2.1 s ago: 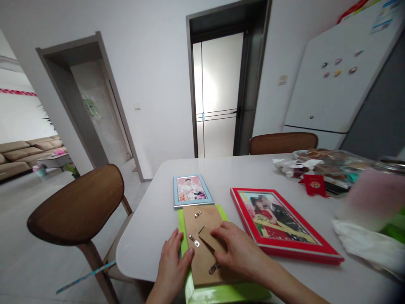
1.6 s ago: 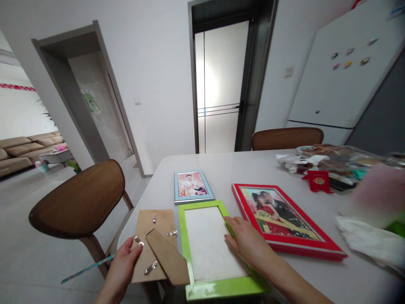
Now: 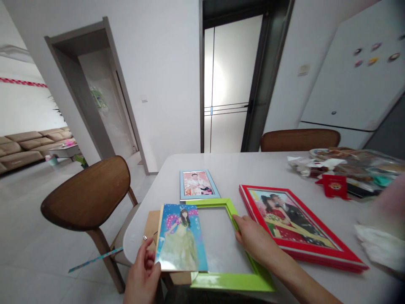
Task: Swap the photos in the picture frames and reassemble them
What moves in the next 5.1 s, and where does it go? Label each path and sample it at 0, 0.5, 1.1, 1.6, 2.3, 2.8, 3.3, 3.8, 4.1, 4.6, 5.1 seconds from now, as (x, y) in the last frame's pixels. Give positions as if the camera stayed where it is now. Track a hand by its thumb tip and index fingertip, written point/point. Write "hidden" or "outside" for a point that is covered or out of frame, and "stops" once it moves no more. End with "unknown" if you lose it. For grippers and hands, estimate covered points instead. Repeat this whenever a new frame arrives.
larger brown backing board with stand: (154, 232) (154, 232) (154, 232) (154, 232) (154, 232) (162, 240) (213, 236) (217, 234) stops
photo of woman in yellow dress: (182, 237) (184, 239) (199, 217) (227, 238) (217, 239) (219, 238) hidden hidden hidden hidden hidden
left hand: (159, 258)/(153, 239) (170, 258)/(170, 238) (195, 241)/(196, 220) (204, 256)/(201, 233) (203, 267)/(208, 244) (143, 269)/(151, 245) (200, 271)/(203, 243) (215, 277)/(214, 254) (217, 295)/(215, 273) (214, 295)/(212, 273) (213, 299)/(212, 274)
right hand: (240, 230)/(233, 220) (213, 234)/(208, 220) (210, 217)/(209, 207) (236, 223)/(227, 211) (230, 223)/(228, 214) (165, 283)/(165, 251) (238, 268)/(224, 245) (240, 259)/(228, 243) (236, 230)/(228, 230) (235, 229)/(230, 234) (206, 210)/(205, 213)

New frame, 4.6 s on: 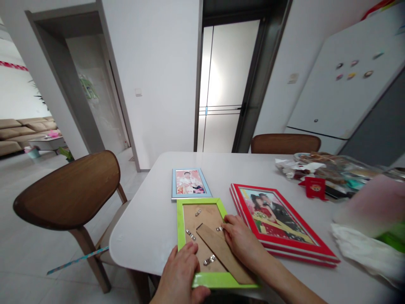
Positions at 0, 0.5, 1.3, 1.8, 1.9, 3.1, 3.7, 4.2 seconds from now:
green picture frame: (208, 237) (209, 238) (208, 238) (210, 239) (209, 238) (275, 207) (275, 212) (276, 214)
light blue picture frame: (190, 183) (190, 183) (190, 183) (190, 183) (190, 183) (190, 183) (190, 183) (194, 203)
photo of man in white with printed beige back: (190, 182) (190, 182) (190, 182) (190, 182) (190, 182) (190, 182) (190, 182) (194, 202)
left hand: (203, 294)/(202, 273) (202, 299)/(202, 274) (202, 299)/(202, 273) (202, 296)/(202, 274) (201, 294)/(202, 275) (276, 242)/(239, 199) (254, 226)/(246, 206) (206, 244)/(201, 221)
right hand: (226, 228)/(220, 233) (198, 209)/(197, 212) (191, 233)/(189, 237) (206, 252)/(201, 258) (217, 269)/(210, 274) (292, 211)/(281, 199) (302, 211)/(298, 203) (222, 231)/(219, 214)

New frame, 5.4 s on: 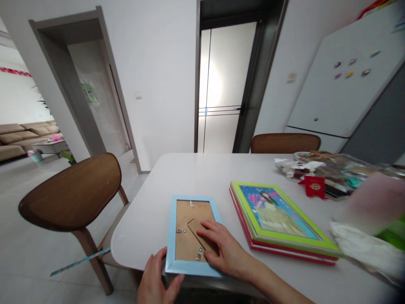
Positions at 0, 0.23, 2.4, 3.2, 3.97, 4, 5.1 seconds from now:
smaller brown backing board with stand: (196, 231) (195, 233) (192, 234) (195, 223) (150, 234) (149, 235) (135, 234)
photo of man in white with printed beige back: hidden hidden hidden hidden (201, 230) (201, 230) (166, 232)
left hand: (175, 272)/(168, 250) (184, 277)/(185, 255) (184, 279)/(185, 269) (182, 243)/(177, 226) (135, 230)/(131, 220) (137, 230)/(132, 219) (148, 250)/(147, 239)
right hand: (209, 254)/(196, 232) (207, 262)/(194, 243) (211, 222)/(204, 221) (208, 236)/(201, 223) (224, 226)/(221, 208) (223, 226)/(221, 207) (224, 235)/(219, 221)

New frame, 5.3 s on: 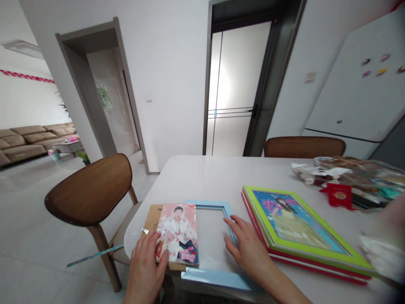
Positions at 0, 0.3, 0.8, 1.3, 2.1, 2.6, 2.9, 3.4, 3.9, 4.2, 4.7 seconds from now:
smaller brown backing board with stand: (153, 228) (153, 228) (153, 228) (153, 228) (153, 228) (153, 228) (153, 228) (164, 234) (217, 234) (220, 231) (218, 233)
photo of man in white with printed beige back: (178, 234) (174, 231) (200, 222) (214, 233) (217, 233) (210, 236) (211, 237) (213, 237) hidden hidden hidden
left hand: (165, 249)/(164, 236) (186, 266)/(186, 236) (185, 229)/(182, 216) (206, 267)/(207, 247) (205, 267)/(205, 243) (207, 269)/(209, 252) (194, 264)/(198, 242) (142, 262)/(146, 239) (199, 265)/(196, 241) (206, 266)/(206, 258) (214, 286)/(207, 270)
right hand: (227, 237)/(222, 220) (193, 233)/(192, 213) (215, 222)/(212, 211) (227, 223)/(222, 209) (230, 219)/(226, 212) (222, 229)/(215, 221) (222, 231)/(216, 225) (161, 268)/(162, 246) (230, 264)/(219, 244) (235, 269)/(223, 248) (228, 231)/(222, 225)

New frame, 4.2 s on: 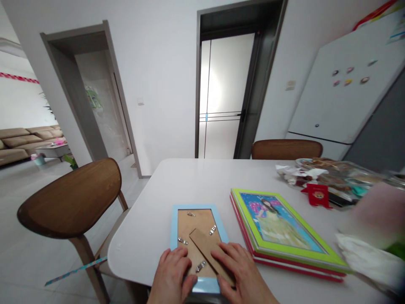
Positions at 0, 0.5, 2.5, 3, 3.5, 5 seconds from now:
smaller brown backing board with stand: (199, 241) (198, 243) hidden (211, 238) (202, 241) (194, 244)
left hand: (193, 276)/(193, 267) (201, 297)/(194, 281) unknown
right hand: (222, 277)/(211, 255) (215, 237)/(210, 231) outside/(400, 260) unknown

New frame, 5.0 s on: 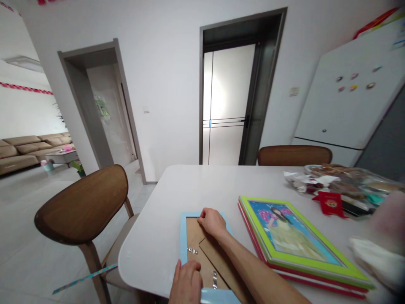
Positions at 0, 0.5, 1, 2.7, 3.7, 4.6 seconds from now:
green picture frame: (289, 232) (289, 232) (289, 232) (200, 206) (208, 213) (208, 213)
light blue picture frame: (210, 256) (208, 252) (255, 228) (199, 189) stops
smaller brown backing board with stand: (208, 253) (207, 249) (210, 227) hidden hidden hidden
photo of man in white with printed beige back: hidden hidden (257, 223) (198, 187) stops
red picture frame with couple photo: (294, 274) (294, 274) (294, 274) (200, 211) (208, 216) (208, 216)
red picture frame: (297, 282) (297, 282) (297, 282) (200, 215) (208, 219) (208, 219)
right hand: (204, 218)/(203, 219) (214, 211)/(212, 212) (267, 227)/(247, 225) (220, 191)/(223, 187) (221, 184)/(215, 200) (206, 211)/(200, 203)

